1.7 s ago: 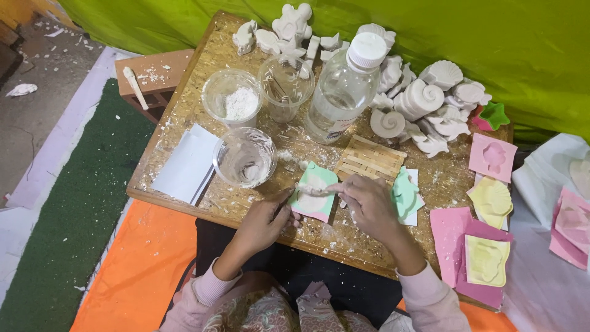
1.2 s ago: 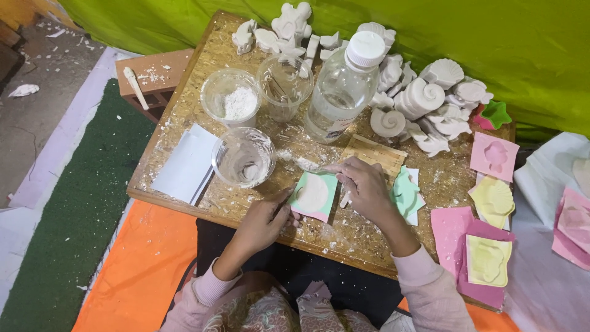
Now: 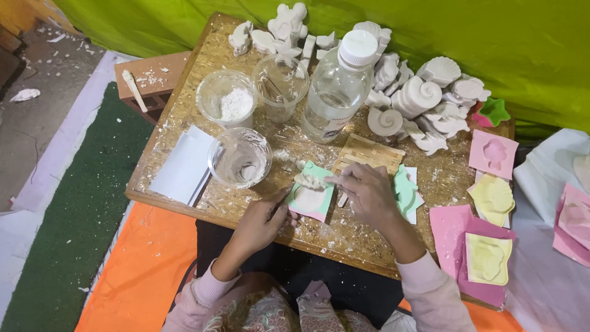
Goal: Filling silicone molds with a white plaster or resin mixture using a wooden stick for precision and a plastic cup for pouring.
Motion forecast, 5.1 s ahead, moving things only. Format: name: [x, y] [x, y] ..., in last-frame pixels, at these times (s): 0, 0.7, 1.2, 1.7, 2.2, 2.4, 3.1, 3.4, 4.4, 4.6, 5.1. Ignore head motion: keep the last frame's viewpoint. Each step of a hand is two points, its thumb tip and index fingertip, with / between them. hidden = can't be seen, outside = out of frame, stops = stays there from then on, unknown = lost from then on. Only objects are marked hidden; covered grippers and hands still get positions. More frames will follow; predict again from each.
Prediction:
plaster-coated wooden stick: [317, 181] [328, 198] [325, 189] [314, 192] [312, 195] [319, 171] [317, 209] [322, 206] [328, 183] [321, 195] [314, 207]
left hand: [289, 207]/[296, 190] [288, 204]/[295, 187] [287, 207]/[294, 190] [285, 207]/[294, 197] [287, 206]/[293, 200] [287, 205]/[291, 194] [286, 205]/[289, 200] [287, 207]/[291, 202] [286, 209]/[292, 202] stops
right hand: [341, 184]/[341, 187] [354, 196]/[348, 204] [349, 191]/[346, 201] [334, 191]/[329, 198] [334, 195]/[330, 202] [342, 179]/[342, 184] [342, 218]/[337, 223] [350, 221]/[340, 224] [348, 199]/[341, 198] [343, 210]/[333, 208] [340, 221]/[329, 225]

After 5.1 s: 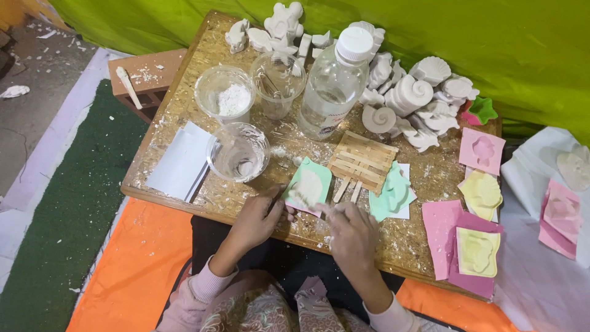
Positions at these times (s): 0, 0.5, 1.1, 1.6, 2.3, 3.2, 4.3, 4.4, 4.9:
plaster-coated wooden stick: [312, 203] [308, 197] [303, 202] [325, 195] [281, 205] [283, 152] [329, 171] [326, 169] [313, 172]
plastic mixing cup with wet plaster: [239, 153] [239, 153] [239, 153] [239, 156] [275, 201] [260, 157] [247, 154] stops
left hand: [284, 201]/[289, 192] [284, 201]/[289, 195] [283, 199]/[285, 206] [263, 187]/[214, 143] [277, 210]/[263, 168] [269, 183]/[250, 149] [286, 197]/[283, 185] [285, 195]/[285, 184] [284, 195]/[287, 188]
right hand: [337, 216]/[326, 220] [337, 209]/[319, 204] [321, 219]/[321, 218] [339, 210]/[338, 198] [300, 223]/[297, 213] [282, 151]/[281, 140] [344, 192]/[339, 179] [339, 188]/[334, 178] [336, 184]/[333, 184]

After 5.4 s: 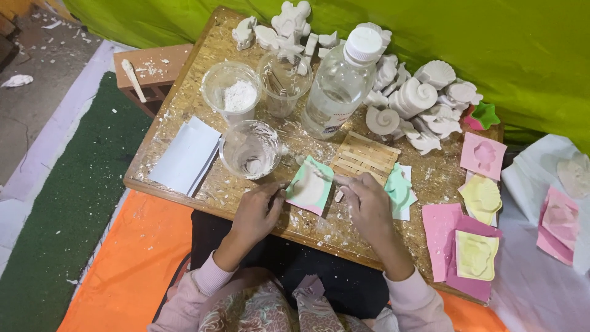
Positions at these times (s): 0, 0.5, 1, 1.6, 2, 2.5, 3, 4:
plaster-coated wooden stick: [324, 175] [328, 190] [320, 188] [320, 177] [328, 187] [312, 207] [271, 148] [266, 148]
green and pink plaster-filled mold: [310, 185] [310, 185] [310, 185] [310, 185] [310, 185] [310, 185] [310, 185] [323, 187]
woven popsicle-stick fan: [366, 160] [366, 160] [366, 160] [366, 160] [366, 160] [366, 160] [366, 160] [431, 152]
left hand: [284, 194]/[287, 188] [282, 197]/[286, 191] [280, 199]/[282, 200] [279, 199]/[282, 197] [279, 199]/[283, 195] [287, 201]/[277, 206] [290, 190]/[287, 182] [308, 196]/[290, 165]
right hand: [348, 187]/[344, 189] [351, 207]/[345, 208] [336, 206]/[329, 207] [336, 190]/[329, 182] [349, 204]/[344, 204] [329, 228]/[330, 223] [297, 166]/[289, 154] [429, 208]/[463, 195]

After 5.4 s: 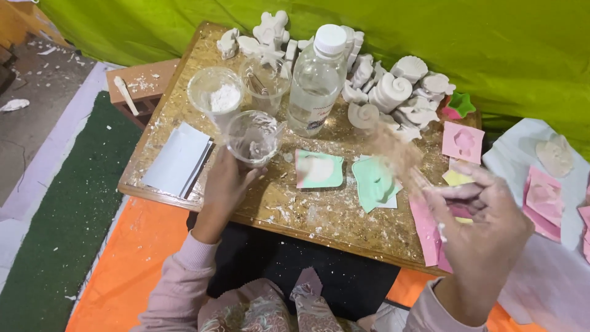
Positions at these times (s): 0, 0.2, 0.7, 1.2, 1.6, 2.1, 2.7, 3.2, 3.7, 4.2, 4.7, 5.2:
plastic mixing cup with wet plaster: [253, 139] [261, 128] stops
woven popsicle-stick fan: [395, 152] [348, 220] [332, 212] [333, 187] [387, 180] [441, 163] [434, 170] [370, 207] [338, 234] [404, 180] [382, 188] [314, 248]
left hand: [266, 171]/[245, 142] [262, 157]/[244, 146] [280, 190]/[298, 167] [307, 179]/[308, 178] [291, 171]/[288, 177] [298, 165]/[302, 169] [304, 164]/[306, 153] [304, 170]/[306, 158] [303, 171]/[306, 162] [303, 171]/[303, 154] [303, 171]/[305, 160] [295, 159]/[295, 167]
right hand: [427, 186]/[457, 168] [402, 207]/[421, 177] [384, 213]/[396, 188] [381, 206]/[386, 193] [441, 227]/[433, 208] [458, 203]/[471, 199] [433, 209]/[447, 204] [420, 217]/[425, 219] [391, 239]/[398, 234] [406, 211]/[419, 220] [418, 213]/[432, 220] [392, 239]/[399, 235]

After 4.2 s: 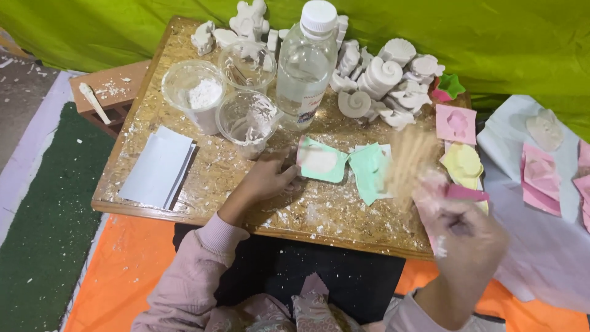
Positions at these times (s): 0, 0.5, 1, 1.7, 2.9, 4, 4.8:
woven popsicle-stick fan: [411, 166] [388, 177] [321, 250] [399, 171] [386, 183] [346, 223] [406, 173]
left hand: [300, 168]/[297, 149] [299, 168]/[300, 156] [289, 156]/[290, 165] stops
right hand: [417, 199]/[432, 208] [430, 200]/[447, 206] [405, 232]/[413, 226] [439, 210]/[449, 217] [431, 214]/[443, 222] [403, 252]/[418, 252] [428, 214]/[444, 218]

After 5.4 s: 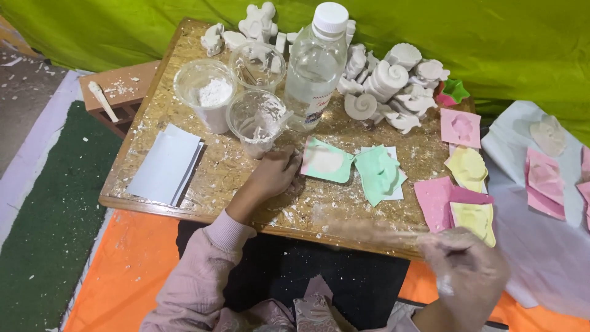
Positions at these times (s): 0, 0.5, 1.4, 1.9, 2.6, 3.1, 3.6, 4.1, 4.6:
woven popsicle-stick fan: [360, 231] [350, 227] [367, 217] [435, 170] [328, 257] [423, 171] [332, 281] [428, 173] [361, 223]
left hand: [298, 159]/[296, 165] [294, 159]/[296, 150] [300, 155]/[295, 167] [298, 156]/[298, 175] [296, 159]/[297, 174] [299, 156]/[300, 175] [296, 159]/[300, 171] [302, 155]/[298, 179] [316, 87]/[282, 54]
right hand: [429, 238]/[440, 243] [411, 256]/[425, 259] [419, 254]/[433, 261] [449, 220]/[467, 232] [415, 258]/[427, 257] [441, 217]/[457, 224] [415, 263]/[428, 253] [461, 222]/[475, 225] [446, 232]/[457, 241]

